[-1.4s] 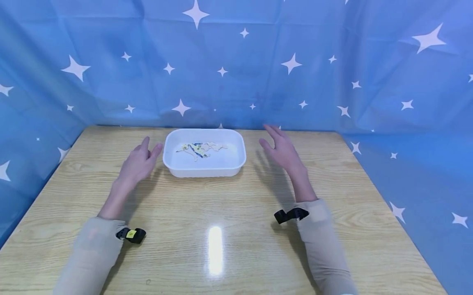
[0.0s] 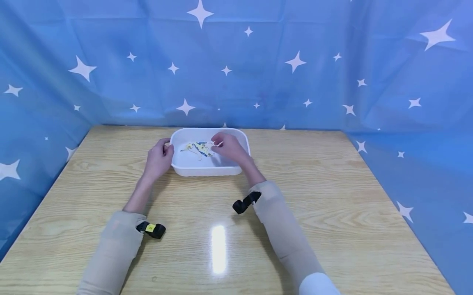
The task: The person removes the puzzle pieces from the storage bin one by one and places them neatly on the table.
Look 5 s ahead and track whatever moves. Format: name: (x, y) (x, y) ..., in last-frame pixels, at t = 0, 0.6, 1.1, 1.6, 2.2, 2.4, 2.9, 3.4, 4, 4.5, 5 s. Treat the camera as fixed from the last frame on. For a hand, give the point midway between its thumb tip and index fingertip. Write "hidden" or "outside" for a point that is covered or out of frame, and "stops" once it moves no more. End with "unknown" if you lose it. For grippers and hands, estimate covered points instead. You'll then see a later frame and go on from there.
large white, yellow and blue puzzle piece: (202, 148) (208, 148) (208, 148) (211, 145) (216, 134) (224, 131) (251, 124) (264, 135) (266, 144) stops
right hand: (217, 144) (217, 151) (219, 154) (222, 151) (228, 142) (235, 140) (259, 135) (273, 143) (275, 152) (281, 147) (273, 137)

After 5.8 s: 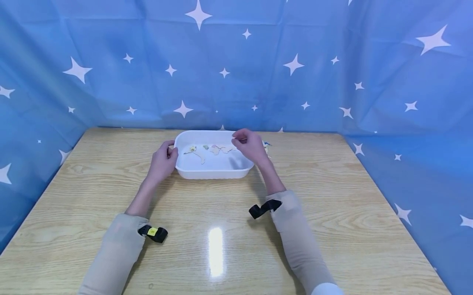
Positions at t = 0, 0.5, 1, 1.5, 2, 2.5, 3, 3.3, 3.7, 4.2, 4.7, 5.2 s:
small red puzzle piece: (228, 150) (228, 150) (228, 150) (224, 151) (223, 151) (220, 147) (219, 142) (225, 138) (241, 134) (265, 138) (275, 149) (276, 151)
right hand: (239, 138) (230, 142) (231, 149) (230, 152) (228, 152) (225, 146) (227, 144) (233, 141) (250, 138) (274, 141) (285, 151) (286, 152)

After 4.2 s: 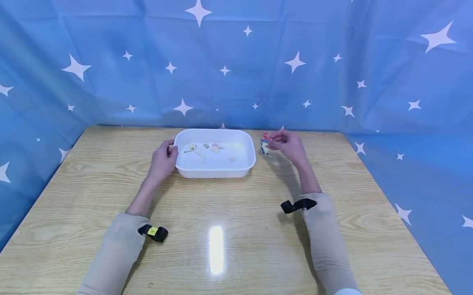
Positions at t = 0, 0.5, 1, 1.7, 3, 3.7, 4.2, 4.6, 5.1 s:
small red puzzle piece: (266, 137) (276, 147) stops
right hand: (275, 139) (285, 149) (287, 151) (287, 142) (240, 145) (234, 156) (233, 160) (231, 159) (230, 154)

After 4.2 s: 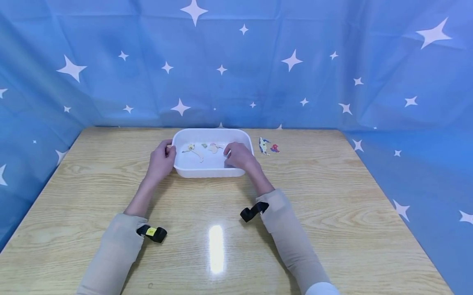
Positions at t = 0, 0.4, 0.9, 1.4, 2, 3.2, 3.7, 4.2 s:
small green puzzle piece: (228, 158) (224, 158) (224, 154) (225, 149) (227, 146) (275, 141) (284, 145) (284, 148)
right hand: (231, 159) (229, 158) (229, 154) (228, 150) (231, 147) (282, 142) (291, 147) (291, 148)

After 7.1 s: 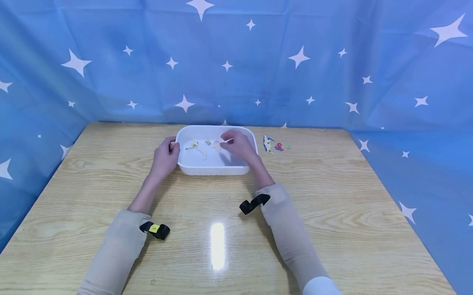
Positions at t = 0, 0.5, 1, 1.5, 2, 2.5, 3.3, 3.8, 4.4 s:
small pink-purple puzzle piece: (222, 144) (222, 145) (221, 144) (220, 141) (221, 138) (233, 135) (269, 138) (298, 143) (296, 147)
right hand: (226, 141) (227, 146) (227, 147) (227, 140) (227, 138) (240, 134) (277, 138) (306, 143) (304, 147)

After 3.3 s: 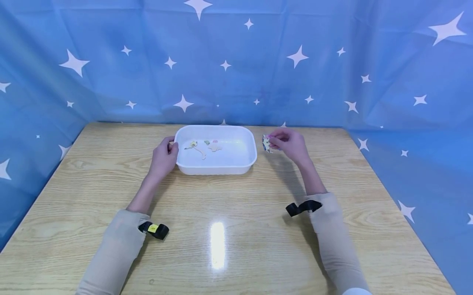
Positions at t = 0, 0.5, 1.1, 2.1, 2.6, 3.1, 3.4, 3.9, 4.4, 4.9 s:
small pink-purple puzzle piece: (268, 138) (297, 143) (295, 147) stops
right hand: (276, 138) (305, 142) (303, 146) (302, 141) (283, 137) (262, 135) (247, 137) (230, 140) (219, 140) (215, 146)

